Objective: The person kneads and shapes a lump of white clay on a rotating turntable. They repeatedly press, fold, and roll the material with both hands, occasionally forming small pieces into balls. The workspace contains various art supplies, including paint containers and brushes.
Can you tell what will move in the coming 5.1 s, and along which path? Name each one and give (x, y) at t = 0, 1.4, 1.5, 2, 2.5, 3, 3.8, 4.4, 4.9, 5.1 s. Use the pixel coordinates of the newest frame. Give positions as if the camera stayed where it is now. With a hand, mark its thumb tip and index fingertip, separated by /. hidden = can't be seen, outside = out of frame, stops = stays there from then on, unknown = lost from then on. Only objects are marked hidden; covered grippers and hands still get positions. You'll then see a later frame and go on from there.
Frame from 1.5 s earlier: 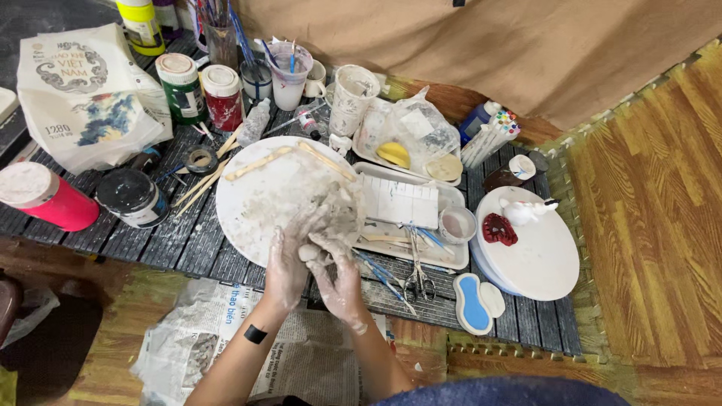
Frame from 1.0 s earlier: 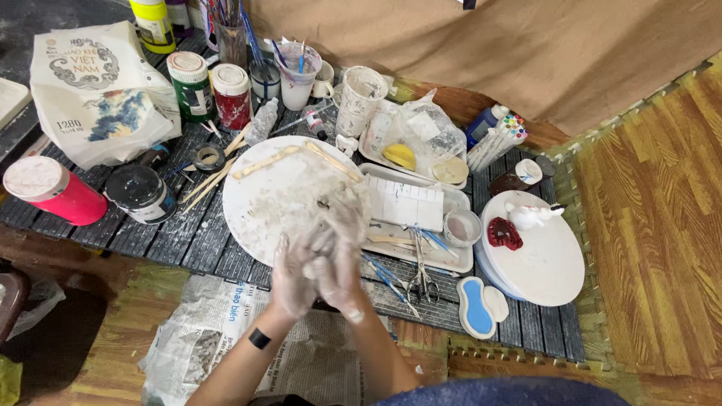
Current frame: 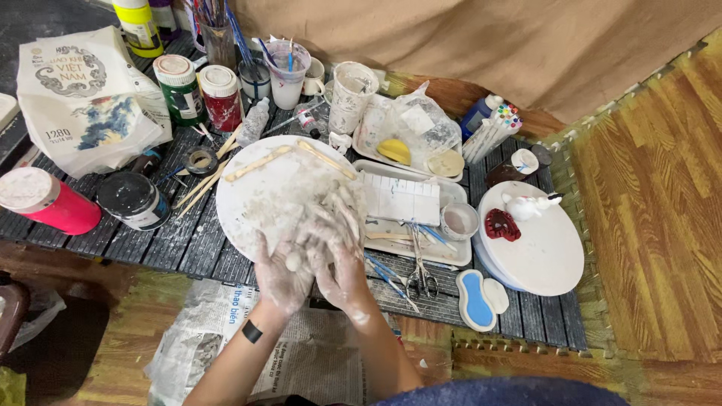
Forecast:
small white clay ball: (293, 262) (366, 237) (361, 239) (363, 237) (353, 242) (286, 269) (332, 253) (326, 264) (326, 270) (326, 271)
rough grey-white clay sculpture: (336, 210) (334, 214) (332, 211) (337, 201) (337, 195) stops
left hand: (255, 231)/(305, 213) (281, 204)/(306, 192) (287, 199)/(308, 184) (292, 195)/(312, 187) (269, 231)/(286, 222) (253, 232)/(292, 210) (323, 278)/(311, 250) (314, 281)/(312, 263) (306, 289)/(306, 275) (308, 287)/(303, 282)
right hand: (300, 247)/(302, 224) (357, 244)/(370, 225) (352, 249)/(363, 230) (355, 248)/(364, 227) (347, 249)/(351, 233) (289, 281)/(291, 244) (338, 262)/(336, 247) (327, 277)/(333, 252) (322, 286)/(319, 262) (326, 291)/(317, 265)

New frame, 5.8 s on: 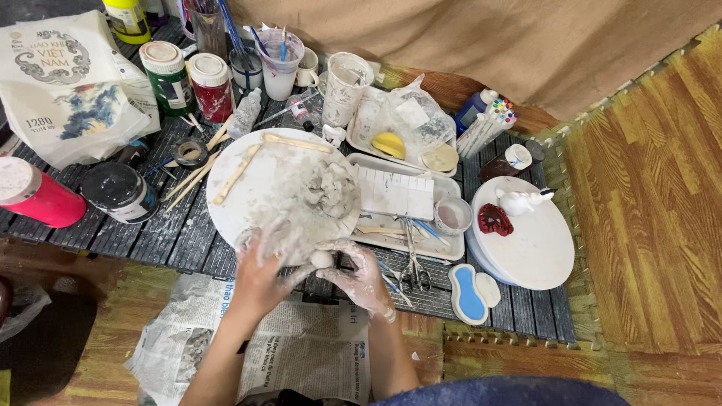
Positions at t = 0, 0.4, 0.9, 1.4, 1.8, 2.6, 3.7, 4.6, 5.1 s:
left hand: (315, 272)/(305, 235) (313, 271)/(310, 250) (310, 273)/(303, 250) (310, 271)/(304, 250) (314, 273)/(300, 242) (309, 267)/(293, 248) (310, 270)/(297, 242) (308, 262)/(308, 245) (306, 259)/(308, 244)
right hand: (317, 277)/(320, 250) (315, 271)/(324, 241) (324, 265)/(324, 244) (330, 257)/(324, 239) (321, 263)/(319, 248) (314, 270)/(318, 246) (315, 265)/(319, 248) stops

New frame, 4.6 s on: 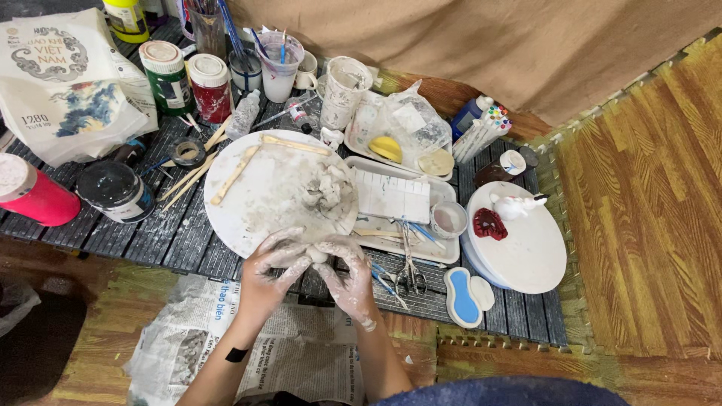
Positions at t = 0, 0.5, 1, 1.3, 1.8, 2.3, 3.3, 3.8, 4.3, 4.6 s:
small white clay ball: (317, 255) (315, 257) (324, 255) (322, 257) (316, 261) (316, 249) (291, 245) stops
left hand: (306, 263)/(306, 246) (305, 260)/(306, 245) (305, 273)/(310, 253) (305, 277)/(310, 256) (310, 275)/(308, 256) (313, 275)/(298, 239) (275, 272)/(267, 239) (282, 272)/(275, 244) (298, 270)/(288, 236) (292, 268)/(281, 232)
right hand: (314, 266)/(322, 247) (317, 263)/(323, 245) (323, 262)/(338, 241) (322, 265)/(334, 246) (317, 274)/(324, 255) (317, 258)/(322, 239) (291, 254)/(297, 235) (298, 257)/(305, 235) stops

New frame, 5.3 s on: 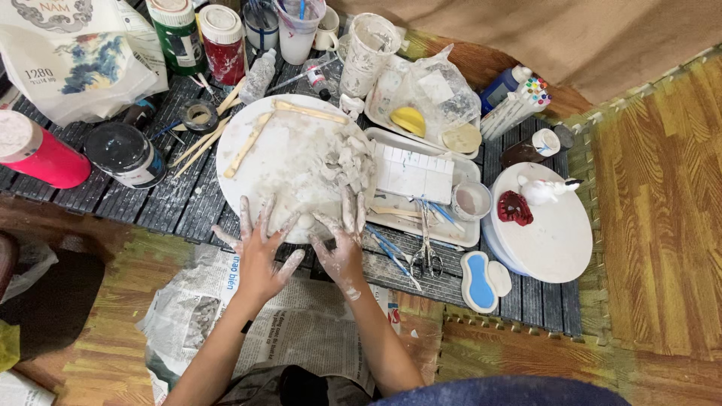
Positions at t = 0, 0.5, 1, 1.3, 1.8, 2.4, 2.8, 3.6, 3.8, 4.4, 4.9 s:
left hand: (303, 253)/(296, 221) (285, 248)/(298, 218) (277, 250)/(297, 216) (277, 263)/(296, 216) (289, 258)/(294, 215) (289, 256)/(286, 203) (290, 258)/(285, 203) (299, 262)/(290, 220) (301, 263)/(291, 225) (313, 271)/(296, 229) (308, 269)/(297, 221)
right hand: (311, 235)/(318, 214) (298, 232)/(314, 212) (299, 234)/(308, 210) (303, 235)/(313, 210) (300, 240)/(313, 213) (300, 234)/(317, 206) (306, 237)/(314, 211) (304, 242)/(311, 211) (303, 246)/(306, 219) (315, 237)/(330, 201) (315, 236)/(327, 205)

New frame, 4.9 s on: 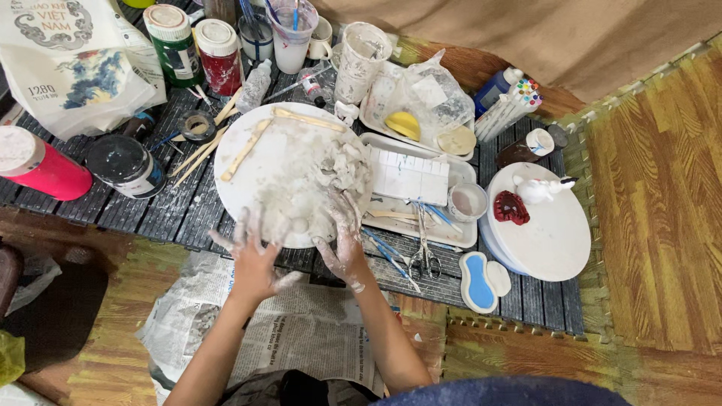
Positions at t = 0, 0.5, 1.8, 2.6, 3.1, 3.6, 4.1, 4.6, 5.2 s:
small white clay ball: (299, 226) (297, 225) (298, 228) (296, 239) (311, 254) (312, 247) (321, 251) (319, 260) (322, 260)
left hand: (308, 270)/(296, 223) (299, 260)/(288, 220) (300, 241)/(291, 223) (281, 243)/(298, 230) (299, 257)/(312, 242) (316, 263)/(299, 226) (323, 281)/(316, 239) (313, 277)/(311, 247) (306, 284)/(308, 253)
right hand: (314, 237)/(325, 207) (302, 243)/(306, 217) (320, 233)/(327, 205) (314, 257)/(326, 235) (307, 267)/(318, 244) (331, 266)/(331, 244) (329, 260)/(324, 244) (326, 265)/(322, 250) (325, 268)/(326, 247)

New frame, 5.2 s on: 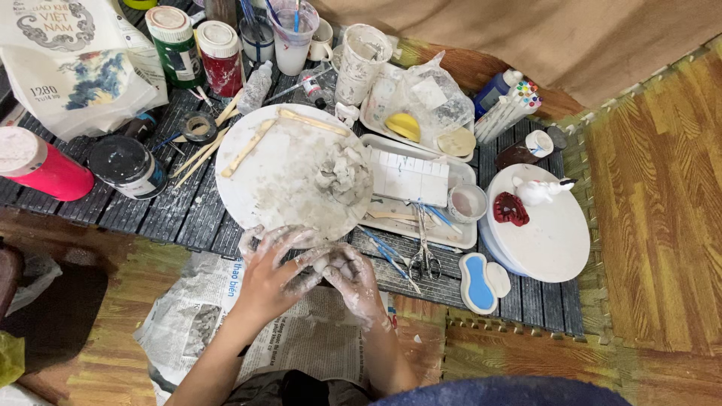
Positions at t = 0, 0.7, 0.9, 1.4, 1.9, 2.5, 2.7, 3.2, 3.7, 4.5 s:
small white clay ball: (322, 263) (318, 257) (321, 258) (361, 220) (352, 158) (357, 174) (354, 178) hidden hidden hidden
rough grey-white clay sculpture: (343, 177) (343, 177) (343, 177) (343, 177) (343, 179) (332, 194) (328, 197) (328, 197) (334, 195) (339, 190)
left hand: (306, 287)/(307, 256) (298, 289)/(305, 259) (303, 282)/(310, 257) (299, 264)/(290, 237) (272, 262)/(266, 232) (282, 266)/(281, 231) (288, 263)/(284, 230) (288, 263)/(282, 230) (293, 211)/(291, 190) (253, 229)/(255, 211)
right hand: (325, 271)/(326, 250) (322, 265)/(322, 245) (321, 263)/(321, 242) (357, 229)/(364, 212) (361, 161)/(367, 144) (351, 184)/(359, 169) (353, 184)/(358, 169) (396, 181)/(400, 169) (381, 188)/(379, 170) (353, 207)/(344, 196)

